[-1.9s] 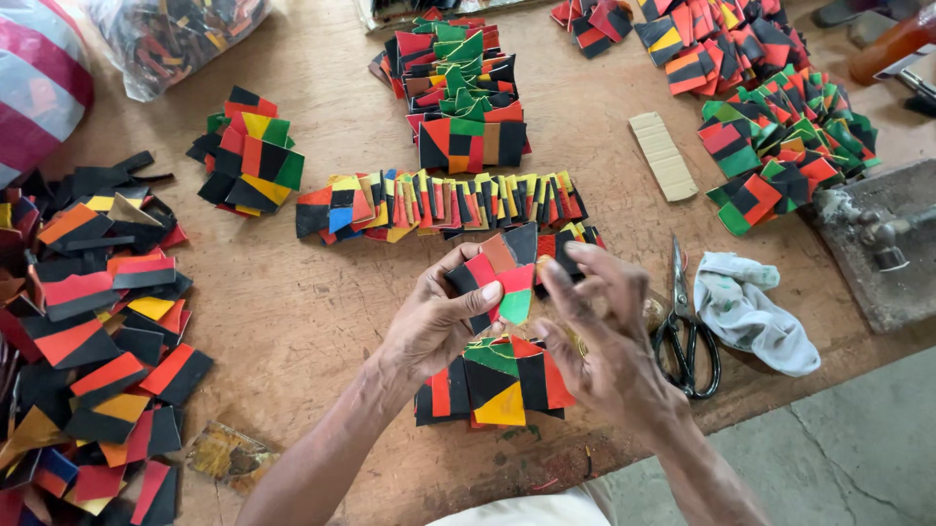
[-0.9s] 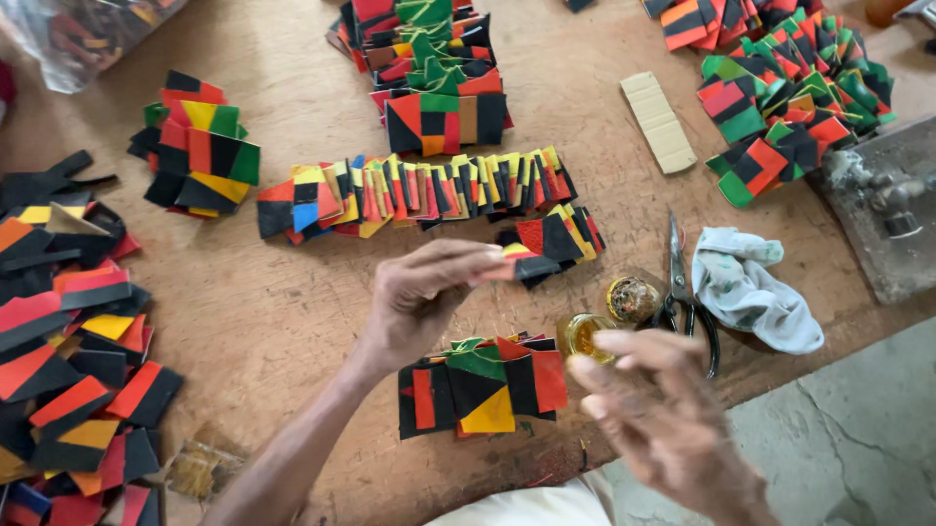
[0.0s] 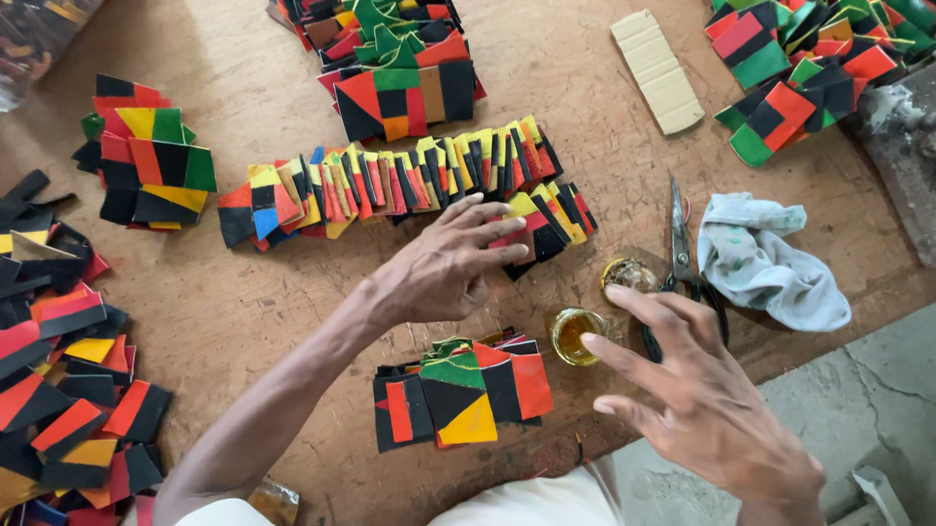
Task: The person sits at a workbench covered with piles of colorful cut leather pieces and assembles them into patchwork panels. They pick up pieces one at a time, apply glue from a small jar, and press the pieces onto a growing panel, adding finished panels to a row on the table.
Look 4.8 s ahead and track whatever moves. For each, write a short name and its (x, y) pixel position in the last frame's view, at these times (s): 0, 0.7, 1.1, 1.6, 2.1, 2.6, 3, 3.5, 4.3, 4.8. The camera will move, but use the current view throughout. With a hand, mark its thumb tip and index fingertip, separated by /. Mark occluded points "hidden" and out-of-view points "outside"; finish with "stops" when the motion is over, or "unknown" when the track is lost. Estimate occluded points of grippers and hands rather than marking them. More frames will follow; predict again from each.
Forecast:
red, black, brown and green patchwork panel: (522, 234) (448, 250) stops
small red and black leather strip: (407, 409) (407, 409) (407, 409) (388, 400) (378, 393) (372, 395) (372, 391) (361, 370) (389, 334) (404, 341)
left hand: (477, 282)/(524, 251) (387, 430)/(386, 377) (389, 427)/(381, 385) (377, 421)/(361, 392) (367, 417)/(358, 371) (366, 431)/(349, 385) (360, 433)/(349, 405) (343, 394)/(321, 351) (363, 359)/(365, 314) (378, 362)/(380, 311)
right hand: (602, 406)/(591, 341) (574, 413)/(563, 364) (589, 433)/(580, 384) (575, 405)/(571, 360) (544, 412)/(539, 364) (503, 402)/(490, 353) (503, 401)/(487, 352) (467, 407)/(458, 335) (411, 419)/(375, 364) (426, 400)/(386, 367)

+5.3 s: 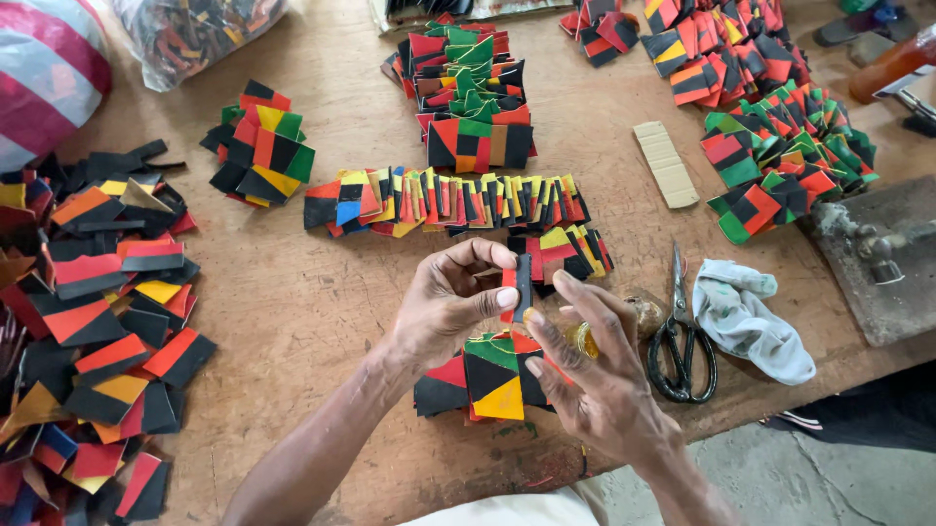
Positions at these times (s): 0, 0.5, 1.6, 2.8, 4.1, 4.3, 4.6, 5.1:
small red and black leather strip: (516, 288) (508, 272) (557, 250) stops
yellow, green, black and red patchwork panel: (512, 378) (512, 378) (512, 378) (512, 378) (541, 378) (546, 359) (512, 335) (390, 379)
left hand: (512, 300)/(509, 267) (503, 282)/(491, 242) (550, 322)/(557, 300) (532, 382)/(551, 338) (543, 383)/(538, 356) (547, 360)/(532, 328) (512, 348)/(503, 305) (384, 390)/(372, 364)
right hand: (529, 359)/(529, 312) (548, 389)/(533, 353) (623, 383)/(617, 330) (633, 392)/(626, 352) (654, 369)/(651, 328) (652, 354)/(654, 315) (633, 369)/(648, 328) (467, 471)/(468, 377)

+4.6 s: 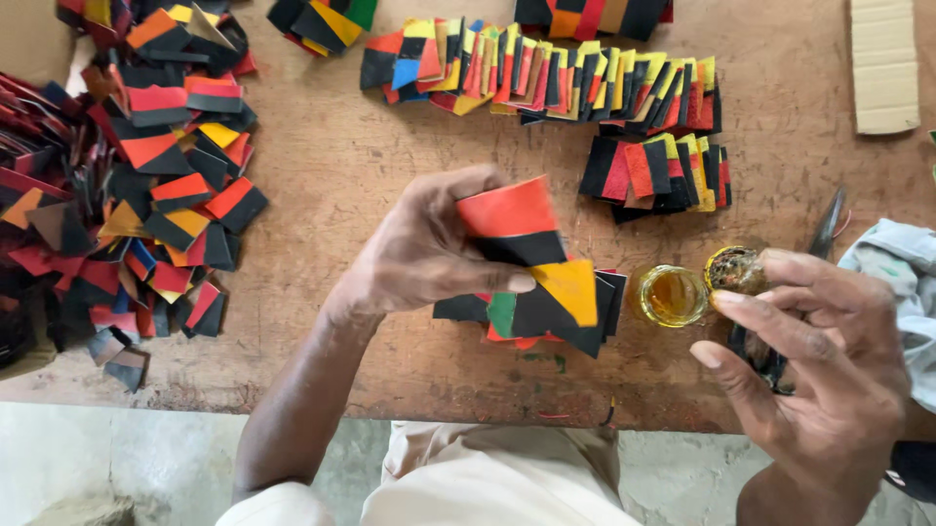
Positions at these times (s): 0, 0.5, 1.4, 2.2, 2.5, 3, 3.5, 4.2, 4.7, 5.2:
yellow, green, black and red patchwork panel: (532, 267) (379, 290) (232, 332) (223, 310) (230, 300) (252, 306) (250, 299) (263, 312) (257, 296) (286, 256)
left hand: (522, 285)/(526, 226) (379, 292)/(373, 261) (253, 351)/(238, 276) (237, 323)/(226, 260) (243, 311)/(232, 251) (265, 321)/(256, 254) (264, 310)/(251, 248) (270, 332)/(275, 256) (270, 311)/(261, 242) (282, 267)/(272, 213)
right hand: (689, 352)/(732, 304) (443, 403)/(453, 307) (295, 367)/(228, 324) (300, 345)/(231, 335) (307, 340)/(230, 342) (314, 308)/(237, 274) (319, 349)/(244, 332) (320, 293)/(245, 277) (324, 327)/(251, 314) (357, 349)/(321, 296)

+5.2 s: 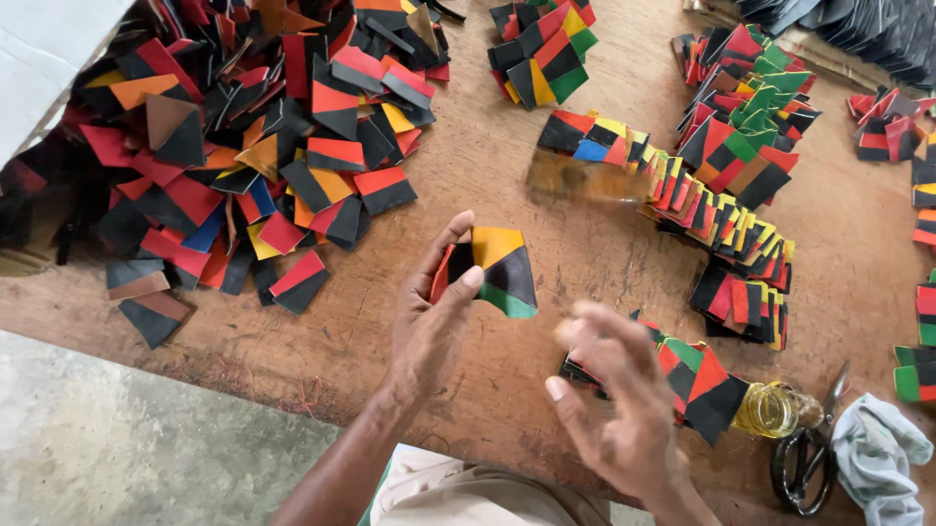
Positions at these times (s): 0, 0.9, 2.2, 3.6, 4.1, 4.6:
yellow, green, black and red patchwork panel: (487, 269) (641, 331) (766, 303) (811, 297) stops
left hand: (480, 277)/(465, 220) (600, 316)/(598, 328) (704, 328)/(737, 302) (652, 355)/(673, 319) (627, 369)/(650, 331) (632, 352)/(638, 337)
right hand: (549, 383)/(567, 325) (644, 333)/(704, 248) (869, 404)/outside (802, 447)/(892, 404) (781, 470)/(803, 415) (750, 446)/(762, 412)

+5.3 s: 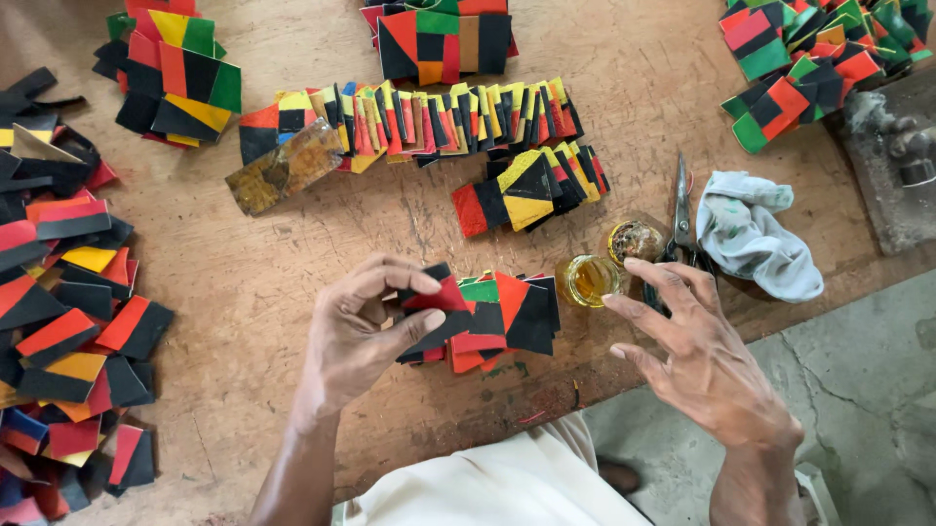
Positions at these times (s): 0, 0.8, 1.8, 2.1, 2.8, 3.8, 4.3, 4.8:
black leather piece with red triangle: (434, 305) (489, 317) (488, 280) (481, 255) (529, 164) (516, 159) stops
red and black patchwork panel with green corner: (503, 316) (503, 316) (503, 316) (503, 316) (503, 316) (513, 305) (516, 307) (482, 223)
left hand: (439, 320)/(435, 287) (485, 308)/(491, 268) (486, 278)/(493, 238) (480, 261)/(482, 218) (508, 207)/(520, 196) (492, 323)/(515, 264) (503, 332)/(525, 304) (477, 247)/(470, 159)
right hand: (618, 355)/(609, 301) (502, 373)/(524, 262) (510, 300)/(509, 233) (506, 309)/(507, 250) (649, 312)/(658, 277) (595, 314)/(584, 275) (614, 333)/(610, 289) (600, 315)/(658, 237)

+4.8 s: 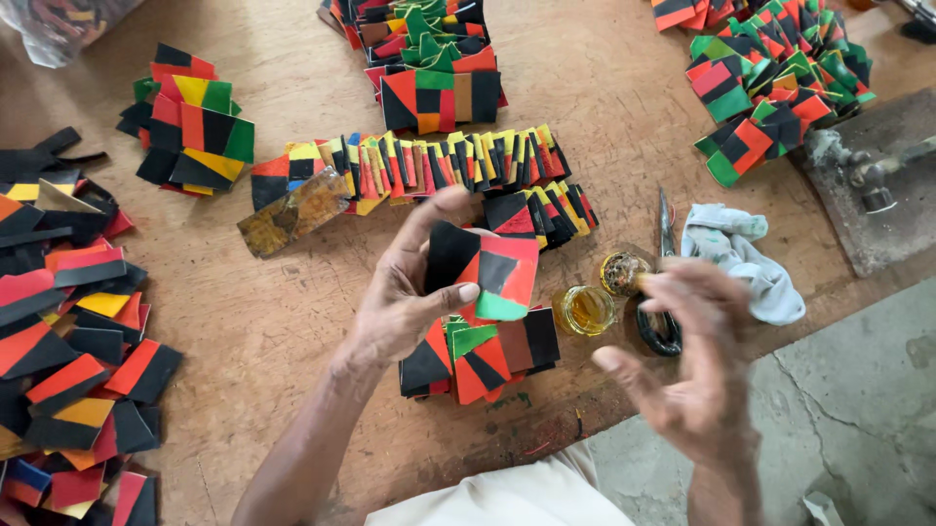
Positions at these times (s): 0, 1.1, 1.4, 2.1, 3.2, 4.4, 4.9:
red and black patchwork panel with green corner: (484, 272) (481, 253) (498, 271) (493, 231) (485, 232) stops
black and orange-red leather piece: (426, 361) (426, 361) (426, 361) (426, 361) (426, 361) (430, 337) (465, 331)
left hand: (479, 293)/(469, 211) (481, 274)/(477, 228) (495, 289)/(494, 242) (484, 246)/(495, 236) (424, 347)/(429, 299) (429, 339)/(426, 300) (453, 342)/(458, 296)
right hand: (598, 355)/(646, 281) (511, 358)/(517, 299) (516, 315)/(540, 224) (625, 350)/(643, 302) (603, 361)/(596, 311) (510, 403)/(519, 316) (477, 396)/(481, 299)

